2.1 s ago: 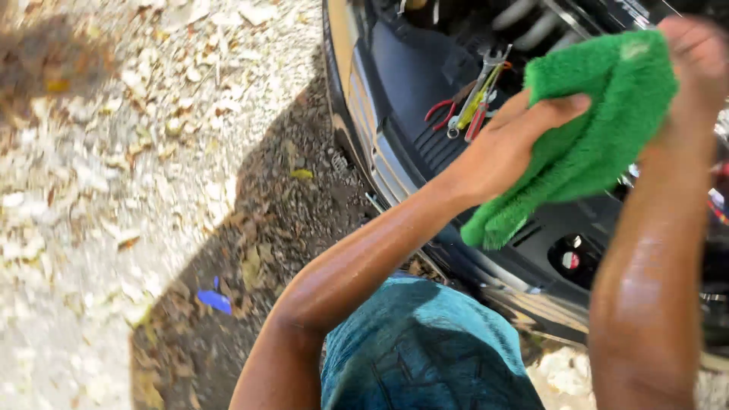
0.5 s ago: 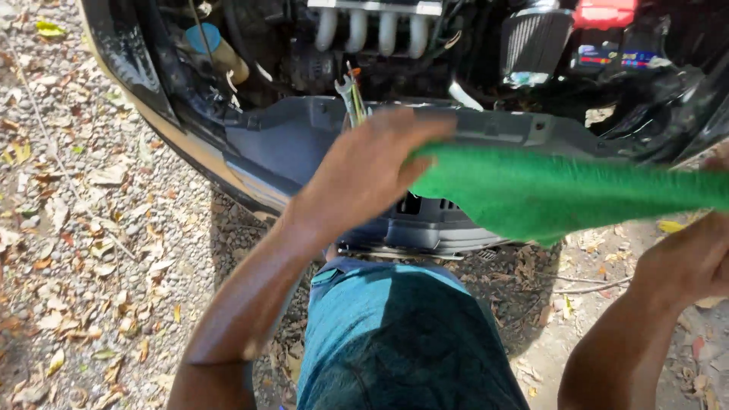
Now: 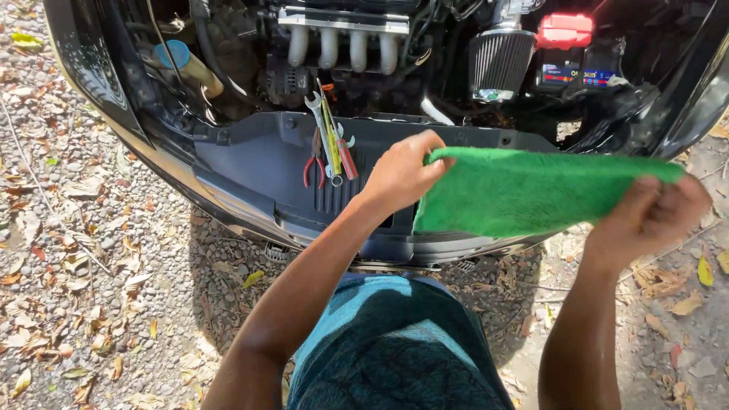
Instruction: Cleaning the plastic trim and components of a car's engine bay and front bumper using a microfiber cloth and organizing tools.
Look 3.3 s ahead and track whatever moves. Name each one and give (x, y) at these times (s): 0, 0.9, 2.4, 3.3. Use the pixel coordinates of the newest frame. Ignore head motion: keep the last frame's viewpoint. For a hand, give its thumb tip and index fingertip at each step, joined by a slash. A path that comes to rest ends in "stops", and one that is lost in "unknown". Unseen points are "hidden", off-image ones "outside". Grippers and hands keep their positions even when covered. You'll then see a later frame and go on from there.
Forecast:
green microfiber cloth: (530, 189) (457, 173) (456, 196) (476, 163)
left hand: (447, 162)/(439, 157) (296, 243)/(294, 240) (262, 313)/(258, 318) (290, 241)/(285, 243)
right hand: (643, 173)/(657, 177) (414, 164)/(446, 139) (425, 192)/(435, 164) (452, 155)/(473, 123)

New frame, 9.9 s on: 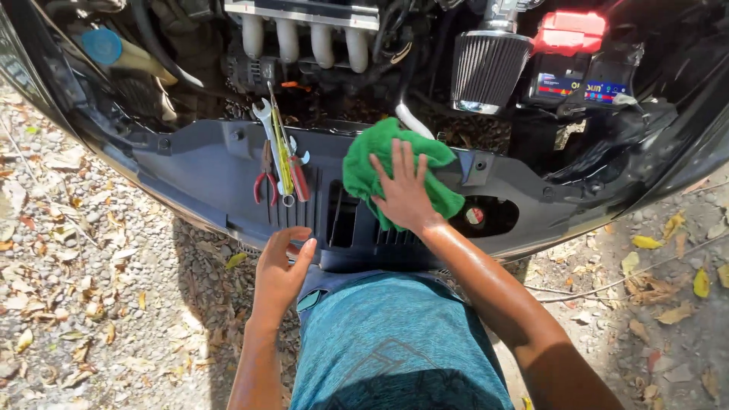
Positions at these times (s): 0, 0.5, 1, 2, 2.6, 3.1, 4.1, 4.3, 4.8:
green microfiber cloth: (399, 173) (442, 174) (392, 170) (418, 169) (462, 171) (426, 161) (422, 174) (412, 207) (405, 190)
left hand: (315, 241)/(310, 232) (315, 225)/(312, 212) (382, 206)/(379, 170) (412, 207)/(415, 163) (423, 209)/(431, 172) (367, 177)/(370, 158) (307, 223)/(312, 211) (304, 242)/(307, 231) (255, 270)/(259, 257)
right hand: (375, 198)/(374, 155) (431, 203)/(442, 166) (380, 194)/(376, 162) (424, 198)/(424, 159) (427, 205)/(444, 168) (427, 189)/(428, 157) (397, 229)/(399, 203) (395, 262)/(393, 240) (370, 200)/(389, 155)

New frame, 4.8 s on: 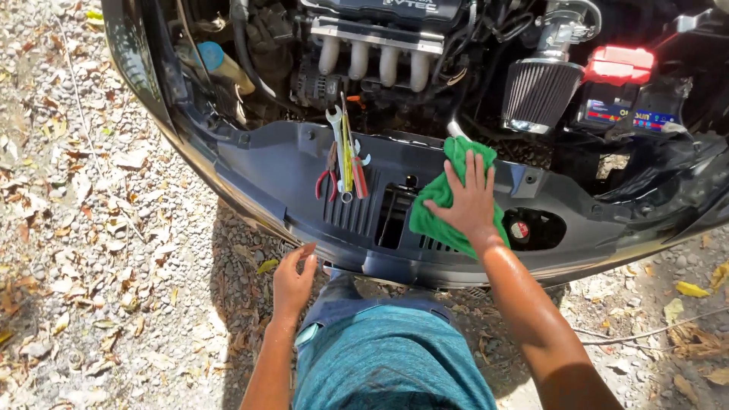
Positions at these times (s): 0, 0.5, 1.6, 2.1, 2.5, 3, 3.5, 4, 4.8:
green microfiber cloth: (458, 196) (447, 243) (531, 223) (524, 269) (477, 249) (456, 197) (455, 241) (450, 203) (429, 238)
left hand: (311, 254)/(315, 245) (331, 242)/(336, 230) (335, 243)/(343, 235) (353, 246)/(362, 237) (325, 254)/(336, 244) (303, 271)/(309, 260) (306, 264)/(312, 255) (296, 266)/(304, 256) (310, 269)/(315, 261)
right hand: (422, 203)/(446, 161) (412, 265)/(428, 231) (562, 189)/(581, 173) (503, 268)/(541, 255) (449, 250)/(462, 227) (415, 176)/(420, 146) (427, 260)/(442, 231) (428, 203)/(450, 175) (410, 242)/(428, 218)

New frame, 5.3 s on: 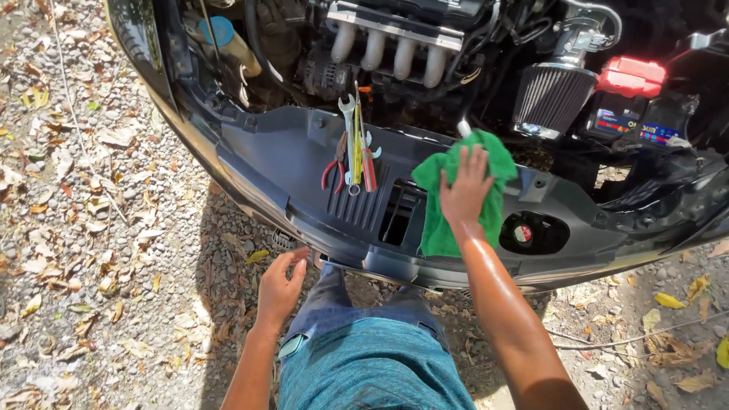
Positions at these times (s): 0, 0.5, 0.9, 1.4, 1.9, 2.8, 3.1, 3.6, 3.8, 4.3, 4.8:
green microfiber cloth: (464, 191) (483, 211) (449, 243) (467, 190) (453, 181) (454, 240) (472, 200) (440, 243) (450, 239) (462, 212) (468, 209)
left hand: (301, 261)/(308, 254) (307, 259)/(312, 251) (306, 262)/(312, 253) (292, 269)/(299, 258) (289, 271)/(293, 258) (314, 257)/(318, 246) (306, 263)/(312, 255) (317, 254)/(321, 244) (313, 253)/(317, 244) (312, 262)/(316, 252) (314, 255)/(319, 245)
right hand: (444, 174)/(466, 148) (450, 220)/(476, 195) (423, 267)/(444, 232) (449, 166)/(466, 146) (441, 163)/(448, 144) (437, 264)/(445, 232) (452, 183)/(477, 152) (424, 277)/(429, 247) (439, 251)/(442, 220) (422, 230)/(454, 196) (454, 202)/(470, 174)

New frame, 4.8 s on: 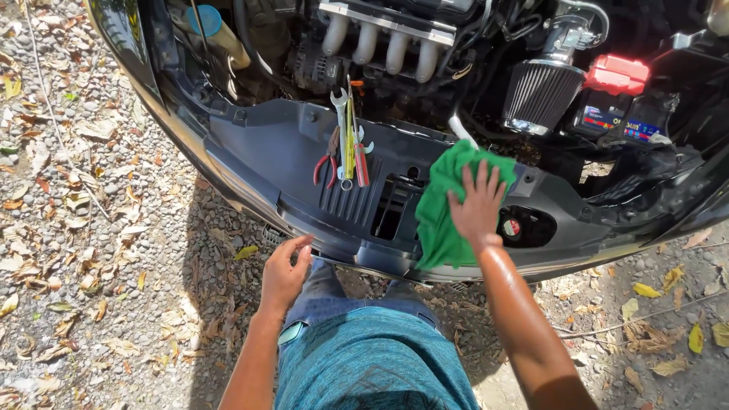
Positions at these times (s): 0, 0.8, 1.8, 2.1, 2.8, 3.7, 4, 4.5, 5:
green microfiber cloth: (460, 203) (473, 196) (418, 252) (357, 255) (287, 202) (258, 147) (251, 176) (232, 156) (254, 142)
left hand: (308, 249)/(312, 238) (317, 256)/(322, 245) (430, 264)/(418, 239) (358, 247)/(330, 238) (299, 179)/(282, 165) (276, 115)/(250, 88) (261, 169)/(230, 168) (251, 128)/(221, 129) (297, 125)/(270, 104)
right hand: (446, 196)/(463, 168) (453, 190)/(482, 162) (484, 260)/(478, 254) (486, 252)/(484, 251) stops

